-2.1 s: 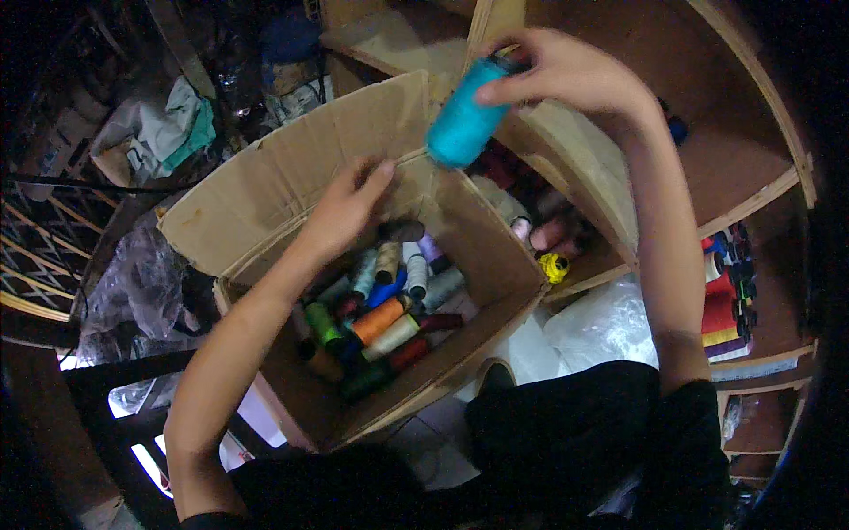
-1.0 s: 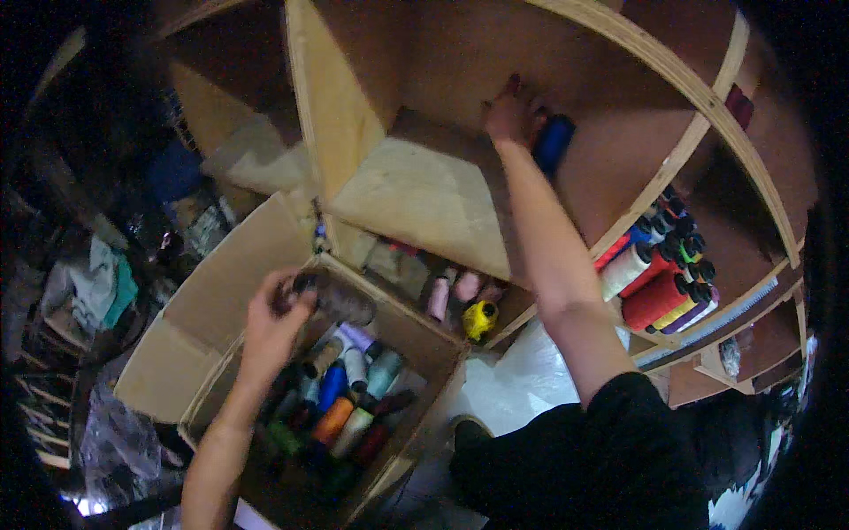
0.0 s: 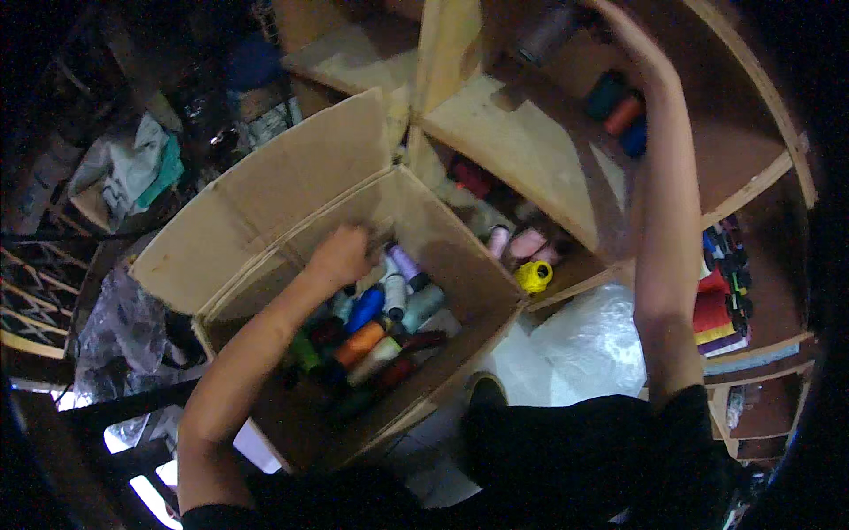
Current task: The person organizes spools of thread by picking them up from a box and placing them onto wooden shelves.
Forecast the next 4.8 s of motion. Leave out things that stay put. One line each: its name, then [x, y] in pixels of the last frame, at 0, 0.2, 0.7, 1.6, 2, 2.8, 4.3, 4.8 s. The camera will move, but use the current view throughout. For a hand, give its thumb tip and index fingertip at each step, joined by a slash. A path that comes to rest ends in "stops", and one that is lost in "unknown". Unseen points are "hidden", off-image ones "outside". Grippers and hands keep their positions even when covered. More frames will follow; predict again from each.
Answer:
dark brown thread spool: [550, 33] [591, 45] [583, 85] [591, 80] stops
tan thread spool: [371, 269] [371, 274] [384, 246] [251, 129] [258, 64] [523, 33] [567, 57] [567, 57]
white thread spool: [394, 294] [394, 294] [394, 294] [394, 294] [394, 294] [394, 294] [404, 188] [516, 85]
pale blue thread spool: [342, 305] [342, 305] [342, 305] [342, 305] [342, 305] [342, 305] [342, 305] [357, 288]
left hand: [383, 250]/[369, 233] [364, 286]/[361, 271] [369, 271]/[366, 230] [277, 170]/[178, 41] [246, 116]/[173, 57] [424, 217]/[413, 172] [397, 187]/[355, 128] [356, 300]/[349, 291]
right hand: outside [587, 27]/[603, 29] [592, 66]/[614, 63] [284, 111]/[283, 80] [525, 247]/[550, 235] outside [394, 156]/[396, 132] [519, 27]/[523, 44]

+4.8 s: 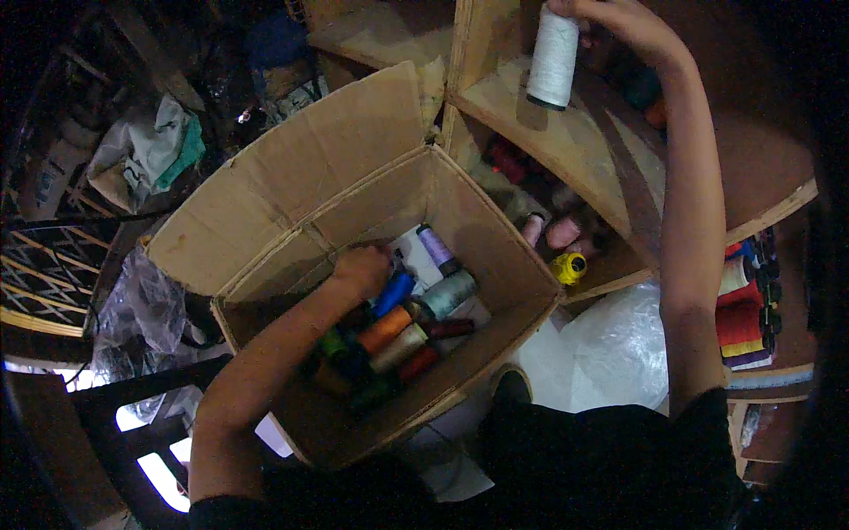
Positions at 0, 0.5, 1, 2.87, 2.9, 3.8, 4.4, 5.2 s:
white thread spool: [553, 56] [602, 6] [564, 24] [580, 29] stops
pale blue thread spool: [384, 264] [395, 250] [413, 238] [476, 90] [491, 84] [552, 29] hidden hidden
brown thread spool: [326, 290] [326, 290] [326, 290] [326, 290] [326, 290] [350, 250] [375, 211] [532, 6]
left hand: [380, 277]/[372, 269] [385, 282]/[376, 236] [403, 268]/[388, 226] [381, 52]/[396, 76] [375, 58]/[401, 87] [338, 309]/[331, 288] [374, 248]/[361, 212] [406, 343]/[408, 305]
right hand: outside/[557, 17] outside outside [474, 87]/[446, 38] [489, 78]/[459, 37] [553, 15]/outside outside outside

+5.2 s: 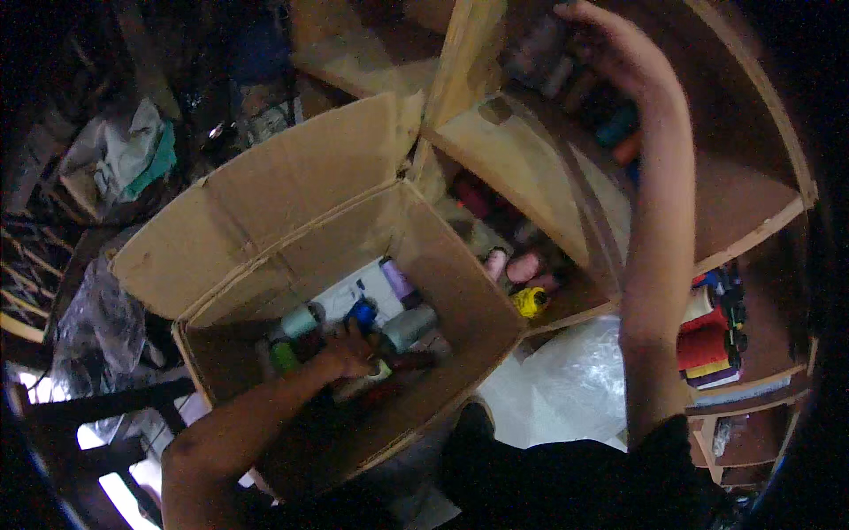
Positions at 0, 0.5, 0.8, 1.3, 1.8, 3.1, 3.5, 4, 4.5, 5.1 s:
brown thread spool: [537, 48] [529, 66] [535, 72] [577, 47] [577, 47] hidden hidden hidden hidden hidden
royal blue thread spool: [361, 315] [353, 323] [364, 319] [403, 206] [480, 86] [554, 79] stops
orange thread spool: [341, 368] [337, 372] [351, 371] [370, 310] [314, 296] [355, 163] [544, 76] [511, 79] [533, 83] [533, 83]
bright green thread spool: [284, 356] [284, 356] [284, 356] [284, 356] [284, 356] [284, 356] [284, 356] [301, 345] [318, 333] [584, 45]
left hand: [374, 373]/[376, 334] [353, 365]/[345, 325] [377, 363]/[350, 316] [409, 296]/[385, 188] [331, 268]/[320, 169] [398, 133]/[345, 45] [327, 323]/[323, 296] [293, 374]/[292, 356] [321, 295]/[326, 306] [317, 317]/[310, 306]
right hand: [578, 7]/[562, 9] [529, 49]/[552, 42] [535, 66]/[556, 51] [498, 107]/[484, 123] [501, 46]/[502, 49] [376, 230]/[388, 189] [519, 91]/[550, 95] [503, 106]/[527, 108] [405, 189]/[408, 144] [571, 57]/[580, 39]

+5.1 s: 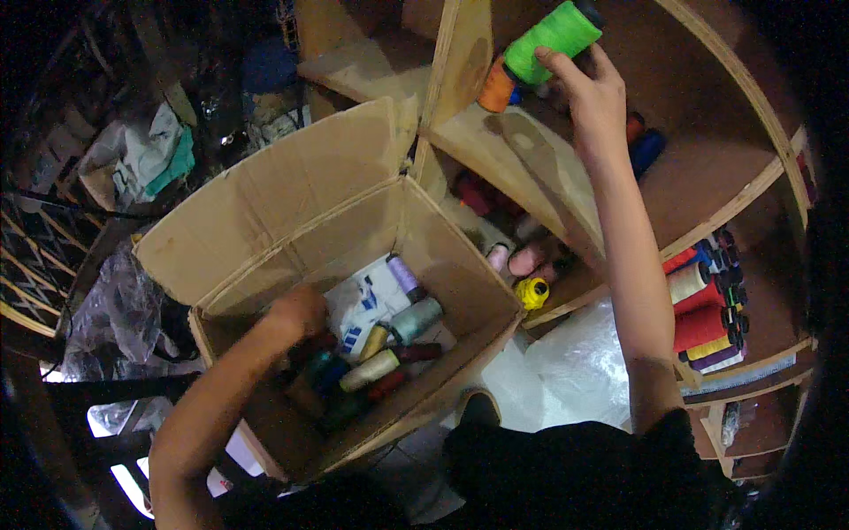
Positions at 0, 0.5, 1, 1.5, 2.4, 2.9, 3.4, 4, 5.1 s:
bright green thread spool: [552, 42] [495, 86] [493, 86] [497, 82] [505, 72] stops
large pale aqua thread spool: hidden hidden [335, 310] [429, 115] [479, 98] stops
cream thread spool with green core: [369, 371] [369, 371] [369, 371] [369, 371] [397, 287] [433, 156] [587, 55] [546, 74] hidden
teal thread spool: [318, 364] [318, 364] [318, 364] [318, 364] [318, 364] [318, 364] [318, 364] hidden [484, 100]
left hand: [323, 313]/[316, 303] [322, 326]/[317, 301] [334, 311]/[325, 273] [382, 243]/[359, 187] [397, 315]/[382, 276] [405, 173]/[394, 150] [337, 330]/[332, 304] [328, 366]/[322, 350] [345, 176]/[346, 182]
right hand: [543, 54]/[553, 38] [482, 97]/[509, 81] [499, 102]/[528, 87] [469, 104]/[463, 76] [489, 81]/[528, 59] [450, 173]/[445, 120] [575, 47]/[604, 44] [541, 78]/[569, 65] [504, 101]/[488, 96]

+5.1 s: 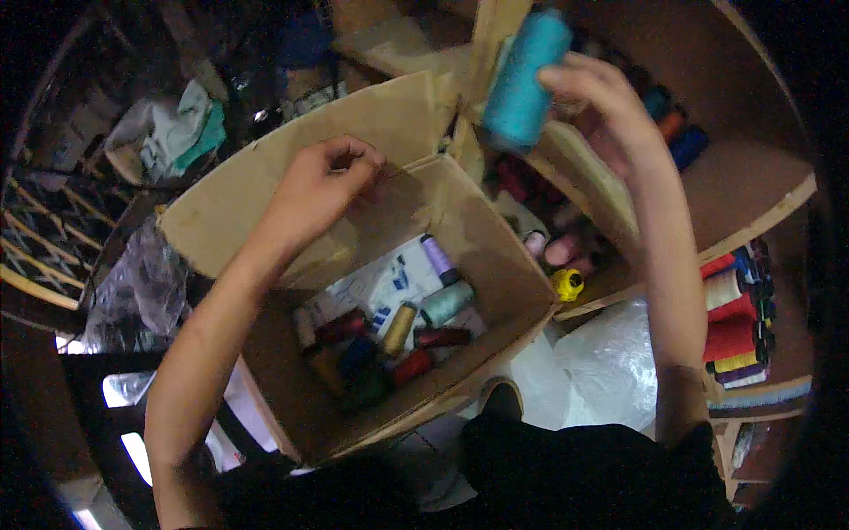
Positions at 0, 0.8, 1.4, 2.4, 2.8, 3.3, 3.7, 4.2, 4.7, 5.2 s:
teal thread spool: [527, 79] [480, 107] [641, 31] [587, 68] hidden hidden hidden hidden hidden hidden
mustard yellow thread spool: [326, 370] [326, 370] [326, 370] [369, 315] [400, 274] [496, 100] [580, 72] [577, 74] [589, 75] [589, 75]
maroon thread spool: [342, 327] [342, 327] [342, 327] [342, 327] [342, 327] [342, 327] [365, 294] [397, 249] [436, 144] [467, 106]
left hand: [381, 151]/[382, 158] [439, 117]/[428, 105] [120, 134]/[106, 121] [361, 362]/[357, 351] [390, 291]/[397, 276] [406, 197]/[423, 224] [352, 327]/[352, 314] [394, 255]/[395, 215] [445, 139]/[416, 104] [441, 165]/[428, 115]
right hand: [549, 79]/[532, 73] [491, 123]/[483, 80] [636, 30]/[643, 38] [583, 75]/[609, 51] [578, 32]/[576, 30] [526, 51]/[522, 44] [574, 66]/[606, 66] [567, 89]/[586, 81] [496, 142]/[489, 120] [534, 90]/[509, 83]

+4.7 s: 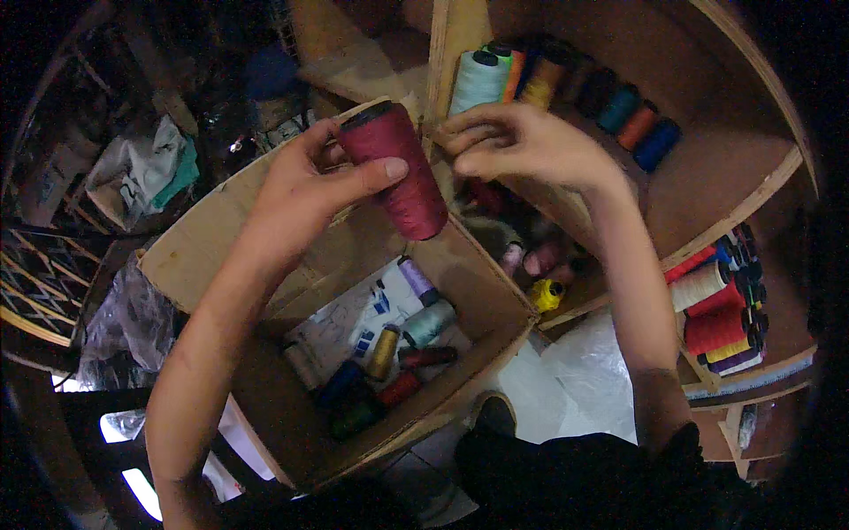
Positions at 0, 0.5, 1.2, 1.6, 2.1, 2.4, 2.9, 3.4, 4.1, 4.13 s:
maroon thread spool: [395, 172] [424, 130] [528, 89] [530, 89] [522, 99] [527, 91] stops
large dark brown thread spool: hidden hidden hidden hidden hidden [339, 377] [378, 186] [583, 32] [519, 98] [517, 99]
blue thread spool: [340, 383] [340, 383] hidden hidden hidden [328, 389] [353, 239] [354, 172] stops
left hand: [403, 166]/[376, 131] [401, 194]/[388, 142] [387, 368]/[373, 345] [374, 386]/[367, 370] [371, 394]/[369, 376] [356, 390]/[358, 370] [316, 179]/[333, 153] [309, 136]/[323, 137] [302, 138]/[323, 149] [303, 138]/[323, 149]
right hand: [459, 162]/[454, 138] [491, 105]/[467, 100] [524, 89]/[554, 73] [527, 107]/[554, 90] [544, 64]/[574, 45] [532, 44]/[563, 23] [420, 256]/[407, 176] [593, 41]/[585, 30] [510, 102]/[541, 86] [510, 102]/[540, 84]

